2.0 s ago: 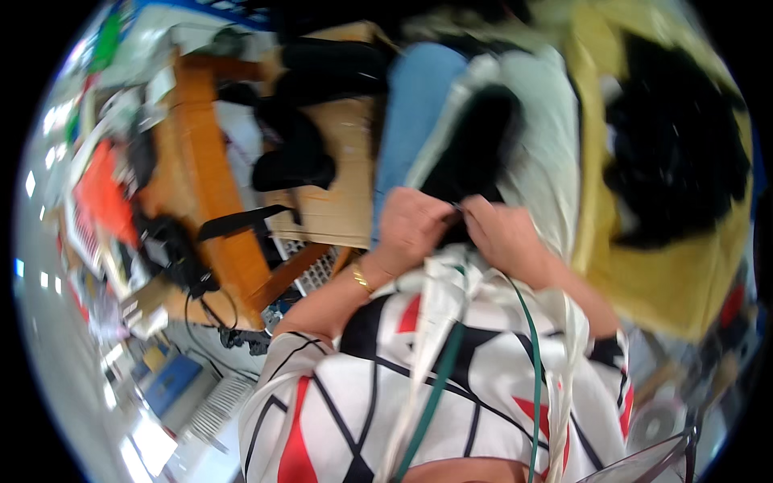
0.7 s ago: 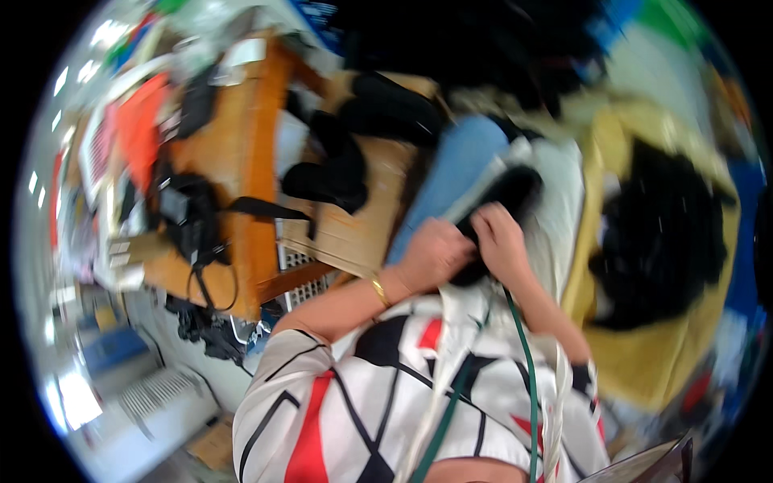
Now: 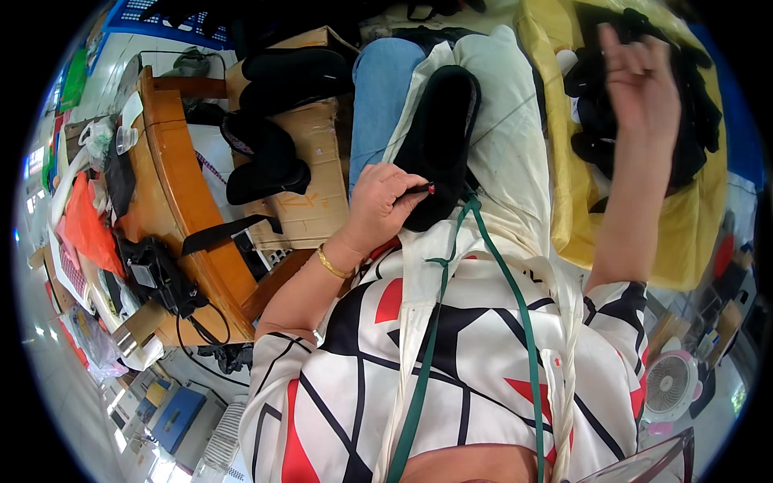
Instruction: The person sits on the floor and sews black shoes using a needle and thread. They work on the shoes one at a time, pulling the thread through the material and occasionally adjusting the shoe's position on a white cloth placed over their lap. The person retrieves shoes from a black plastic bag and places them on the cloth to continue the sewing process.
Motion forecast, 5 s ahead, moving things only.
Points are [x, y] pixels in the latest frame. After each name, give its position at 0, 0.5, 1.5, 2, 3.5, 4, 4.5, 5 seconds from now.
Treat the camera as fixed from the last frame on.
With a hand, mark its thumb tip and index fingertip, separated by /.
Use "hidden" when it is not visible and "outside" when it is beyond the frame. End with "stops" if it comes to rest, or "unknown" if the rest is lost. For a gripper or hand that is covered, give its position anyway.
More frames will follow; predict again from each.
black cloth shoe with pink bead: [437, 145] [435, 142] [436, 148] [446, 148] [393, 135] [393, 141] [404, 140] [405, 137]
sewing needle with black thread: [611, 54] [446, 138] [441, 105] [425, 105] [521, 109] [466, 100] [411, 95] [414, 100]
left hand: [423, 195]/[425, 187] [413, 192]/[418, 183] [436, 193]/[429, 182] [441, 183]/[434, 171] [324, 75]/[326, 81] [373, 124]/[359, 116] [383, 118]/[372, 116] [385, 120]/[380, 92]
right hand: [645, 43]/[639, 48] [462, 164]/[451, 155] [435, 120]/[444, 124] [434, 94]/[448, 115] [517, 115]/[526, 117] [385, 111]/[385, 96] [400, 121]/[411, 116] [438, 83]/[451, 87]

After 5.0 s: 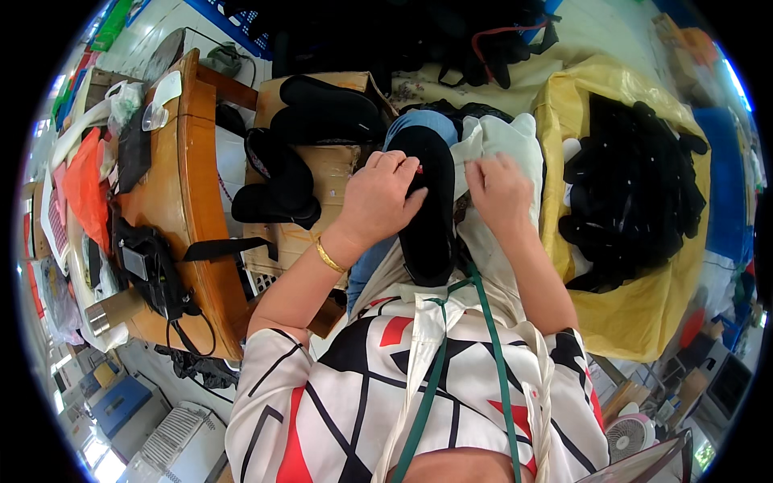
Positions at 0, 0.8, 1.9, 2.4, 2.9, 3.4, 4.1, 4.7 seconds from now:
sewing needle with black thread: [447, 178] [454, 193] [423, 175] [416, 178] [414, 178] [418, 175] [410, 161] [436, 130]
left hand: [416, 188]/[420, 162] [414, 180]/[412, 166] [407, 166]/[403, 169] [406, 167]/[404, 172] [406, 163]/[402, 173] [409, 163]/[405, 171] [409, 162]/[406, 171] [416, 168]/[410, 176]
right hand: [471, 167]/[480, 172] [444, 213]/[447, 217] [427, 190]/[427, 192] [427, 192]/[426, 190] [421, 195]/[427, 191] [428, 188]/[431, 183] [426, 170]/[431, 168] [442, 118]/[436, 129]

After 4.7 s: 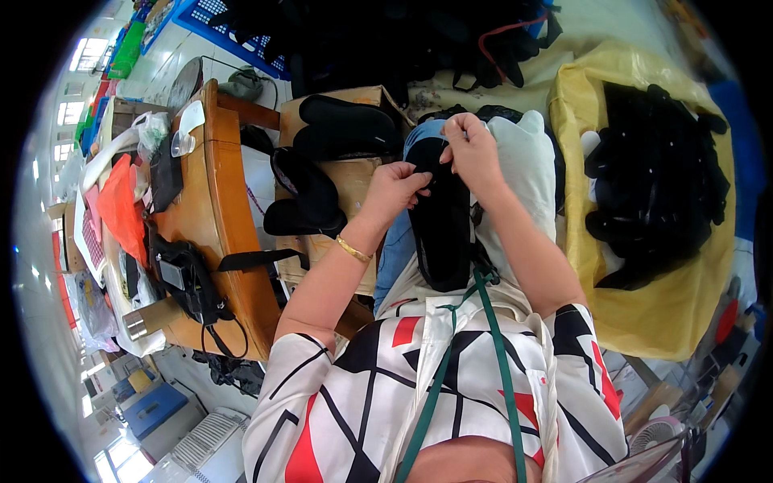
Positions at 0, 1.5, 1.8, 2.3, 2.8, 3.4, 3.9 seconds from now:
black cloth shoe with pink bead: [440, 214] [444, 198] [457, 195] [460, 235] [457, 251] [463, 242] [456, 243]
sewing needle with black thread: [444, 135] hidden [485, 126] hidden hidden [481, 209] [482, 205]
left hand: [429, 174]/[425, 182] [440, 182]/[434, 159] [453, 172]/[452, 145] [482, 197]/[487, 184] [485, 214]/[504, 201] [481, 211]/[476, 215] [481, 212]/[473, 218]
right hand: [449, 123]/[445, 135] [460, 132]/[460, 148] [474, 139]/[481, 160] [520, 179]/[522, 203] [522, 201]/[516, 208] [569, 244]/[570, 243] [502, 209]/[503, 210]

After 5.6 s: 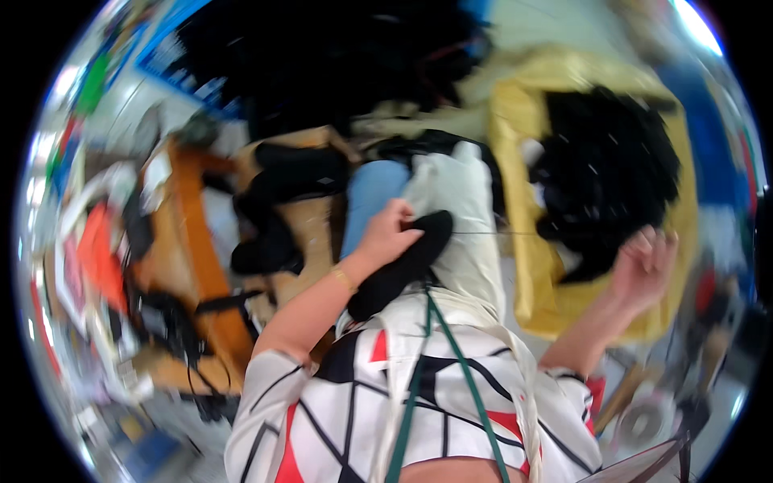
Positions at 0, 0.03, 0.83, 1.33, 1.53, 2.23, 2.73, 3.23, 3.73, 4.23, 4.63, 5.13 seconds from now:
metal thread snips: [431, 280] [431, 280] [431, 280] [431, 280] [431, 280] [431, 280] [431, 280] [431, 280] [434, 279] [451, 257] [432, 233] [431, 244]
sewing needle with black thread: hidden hidden [410, 221] [413, 228] [412, 229] [568, 199] [605, 161] [467, 204] [443, 197] stops
left hand: [416, 233]/[407, 215] [415, 234]/[407, 214] [412, 222]/[412, 226] [411, 231]/[408, 235] [410, 229]/[411, 232] [417, 241]/[414, 241] [428, 234]/[425, 237] [422, 227]/[417, 227] stops
right hand: [668, 243]/[663, 247] [673, 252]/[667, 254] [537, 236]/[539, 238] [427, 231]/[428, 229] [421, 230]/[422, 227] [570, 196]/[567, 195] [603, 169]/[596, 165] [474, 211]/[475, 209] [433, 284]/[454, 278] [449, 263]/[453, 257] [433, 238]/[442, 237] [428, 252]/[436, 246]

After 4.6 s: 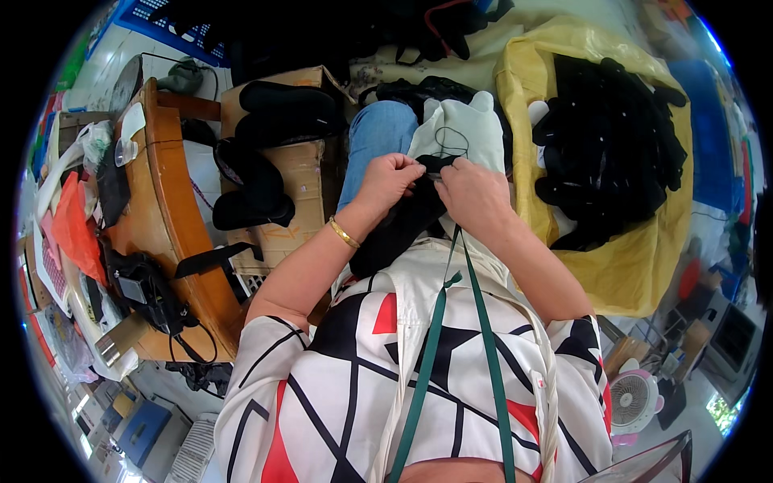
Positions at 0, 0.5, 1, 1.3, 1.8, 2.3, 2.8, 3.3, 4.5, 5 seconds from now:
black cloth shoe with pink bead: [405, 217] [405, 219] [414, 221] [426, 186] [402, 187] [539, 137] hidden hidden hidden hidden
metal thread snips: [440, 180] [438, 192] [444, 232] stops
small black thread bundle: hidden hidden hidden hidden hidden [437, 216] [437, 216] [436, 217] [423, 154] [430, 174]
sewing needle with black thread: [449, 142] [449, 142] [452, 159] [551, 158] [475, 172] [486, 176] [497, 180] [466, 190] [437, 176] [432, 176]
left hand: [423, 166]/[421, 171] [423, 167]/[421, 170] [429, 212]/[422, 204] [425, 208]/[418, 198] [417, 201]/[402, 204] [430, 168]/[428, 153] [365, 143]/[356, 146] [421, 223]/[428, 215] [428, 157]/[430, 153] [429, 185]/[428, 177]
right hand: [441, 186]/[450, 185] [436, 201]/[444, 195] [470, 201]/[472, 197] [553, 165]/[551, 157] [458, 184]/[467, 190] [592, 180]/[582, 177] [512, 180]/[507, 181] [468, 197]/[468, 194] [431, 181]/[429, 189] [447, 182]/[448, 172]

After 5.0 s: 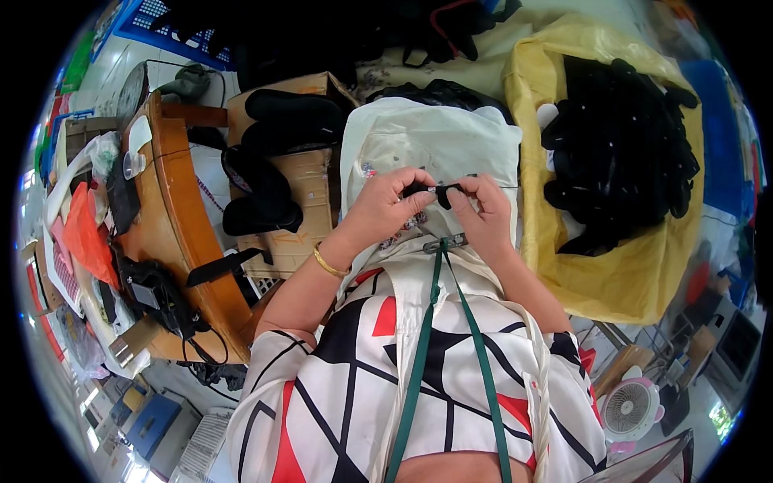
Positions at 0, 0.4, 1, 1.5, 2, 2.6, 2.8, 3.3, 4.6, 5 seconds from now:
small black thread bundle: [431, 193] [434, 212] [423, 206] [425, 213] [424, 214] [421, 209] [429, 222] [431, 231] [432, 252] [417, 242]
sewing needle with black thread: [436, 187] [430, 206] hidden hidden hidden [419, 206] [426, 218] [430, 226] [436, 245] [433, 246]
left hand: [431, 201]/[431, 192] [421, 215]/[428, 201] [426, 214]/[424, 201] [432, 217]/[431, 203] [433, 217]/[431, 206] [416, 215]/[417, 199] [419, 226]/[423, 212] [422, 234]/[427, 220] [427, 255]/[431, 242] [429, 254]/[431, 240]
right hand: [450, 197]/[451, 187] [462, 206]/[458, 203] [697, 284]/[702, 274] [669, 236]/[672, 227] [622, 212]/[622, 202] [523, 166]/[519, 157] [466, 216]/[459, 208] [458, 230]/[447, 223] [450, 244]/[443, 242] [443, 245]/[434, 221]

